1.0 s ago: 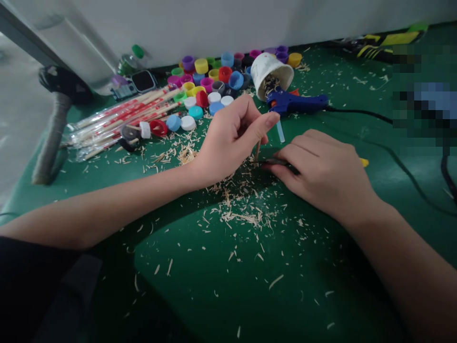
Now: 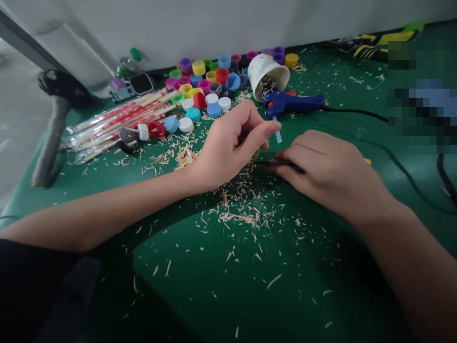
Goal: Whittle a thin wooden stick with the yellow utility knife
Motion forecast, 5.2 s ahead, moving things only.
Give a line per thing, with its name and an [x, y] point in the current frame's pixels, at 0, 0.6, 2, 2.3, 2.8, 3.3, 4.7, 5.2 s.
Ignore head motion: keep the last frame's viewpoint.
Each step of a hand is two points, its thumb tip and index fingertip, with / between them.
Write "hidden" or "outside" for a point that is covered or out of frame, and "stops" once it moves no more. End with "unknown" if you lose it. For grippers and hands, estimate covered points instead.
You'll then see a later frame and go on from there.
yellow utility knife: [367, 161] [350, 161] [352, 162] [373, 165] [362, 163] [349, 162] [356, 165] [356, 164]
right hand: [277, 166]/[280, 171] [265, 169]/[267, 170] [264, 167]/[265, 169] [278, 165]/[279, 167] [271, 164]/[275, 168] [263, 165]/[266, 166] [270, 166]/[272, 169] [268, 165]/[270, 167]

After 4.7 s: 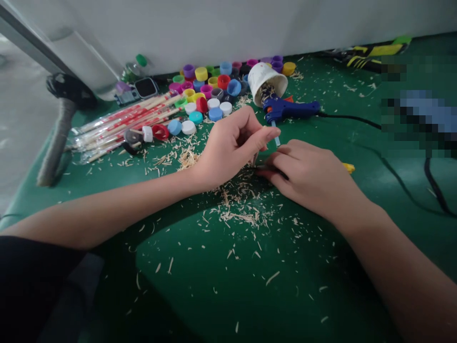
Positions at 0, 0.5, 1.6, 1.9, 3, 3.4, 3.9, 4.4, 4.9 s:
yellow utility knife: [348, 168] [348, 167] [357, 167] [346, 167] [351, 162] [342, 163] [351, 164] [339, 166] [357, 165]
left hand: [280, 132]/[259, 145] [285, 134]/[261, 144] [280, 128]/[265, 145] [280, 132]/[266, 148] [280, 124]/[259, 143] [276, 124]/[260, 143] [275, 118]/[257, 141] [283, 125]/[261, 145] [279, 123]/[261, 142]
right hand: [269, 168]/[271, 171] [267, 166]/[269, 169] [273, 164]/[276, 169] [264, 168]/[267, 167] [264, 163]/[270, 165] [261, 167]/[265, 166] [271, 163]/[276, 167] [260, 165]/[262, 166] [273, 165]/[275, 170]

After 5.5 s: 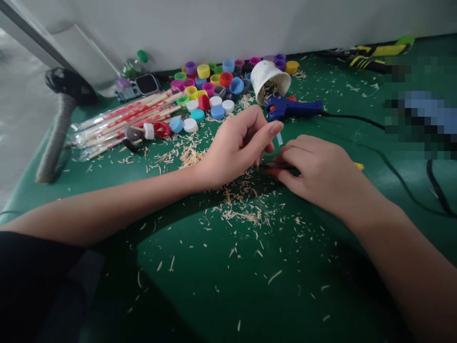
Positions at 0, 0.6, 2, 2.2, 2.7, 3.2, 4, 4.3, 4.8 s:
yellow utility knife: [358, 167] [360, 167] [355, 163] [352, 165] [355, 165] [355, 169] [348, 169] [352, 165] [352, 168]
left hand: [285, 125]/[268, 144] [285, 124]/[269, 144] [286, 127]/[271, 147] [287, 127]/[272, 146] [286, 125]/[272, 145] [284, 116]/[269, 139] [287, 128]/[270, 145] [284, 121]/[268, 142] [289, 124]/[270, 143]

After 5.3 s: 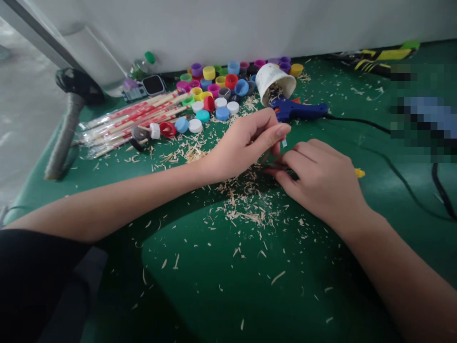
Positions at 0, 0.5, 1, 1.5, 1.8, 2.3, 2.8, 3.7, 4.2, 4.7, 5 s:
yellow utility knife: [359, 172] [354, 171] [357, 170] [359, 171] [361, 171] [360, 174] [364, 174] [364, 175] [362, 173] [368, 176] [367, 173]
thin wooden stick: [264, 159] [264, 162] [264, 149] [261, 144] [264, 148] [273, 163] [269, 156] [268, 158] [273, 160] [268, 156] [273, 160]
left hand: [293, 125]/[274, 145] [296, 128]/[277, 149] [277, 126]/[268, 140] [271, 115]/[264, 137] [277, 122]/[268, 140] [289, 141]/[275, 154] [287, 133]/[280, 152] [283, 135]/[279, 152] [286, 136]/[280, 155] [283, 131]/[280, 150] [289, 138]/[280, 156]

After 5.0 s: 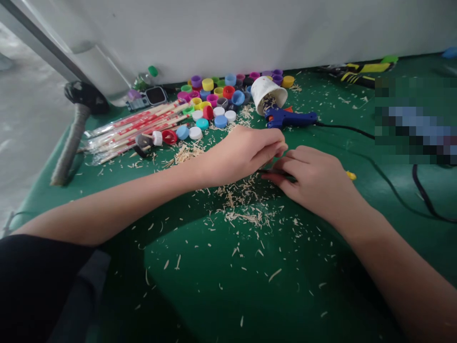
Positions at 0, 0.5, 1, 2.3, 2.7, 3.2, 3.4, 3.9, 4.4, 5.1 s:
left hand: [280, 145]/[274, 160] [276, 140]/[274, 156] [277, 140]/[273, 155] [275, 138]/[273, 155] [272, 138]/[272, 154] [276, 141]/[275, 156] [277, 140]/[275, 157] [279, 141]/[271, 158] [278, 141]/[272, 159] [284, 141]/[272, 161]

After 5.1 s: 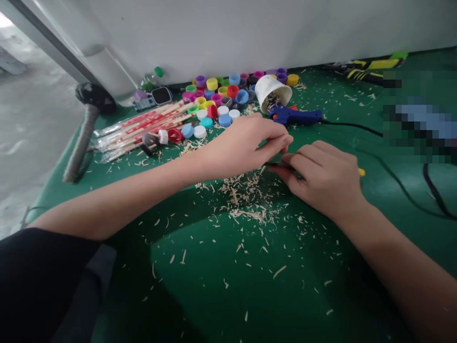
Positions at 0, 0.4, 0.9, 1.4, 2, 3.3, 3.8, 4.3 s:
yellow utility knife: [361, 172] [359, 175] [361, 176] [361, 177] [289, 162] [358, 171] stops
left hand: [289, 139]/[277, 159] [288, 139]/[276, 159] [289, 139]/[276, 158] [289, 139]/[277, 159] [288, 139]/[275, 159] [289, 138]/[268, 160] [288, 140]/[269, 159] [288, 140]/[271, 159]
right hand: [274, 170]/[282, 170] [274, 171]/[286, 169] [275, 169]/[286, 168] [272, 169]/[289, 169] [278, 163]/[292, 165] [275, 164]/[289, 169] [277, 163]/[286, 166] [274, 167]/[289, 171]

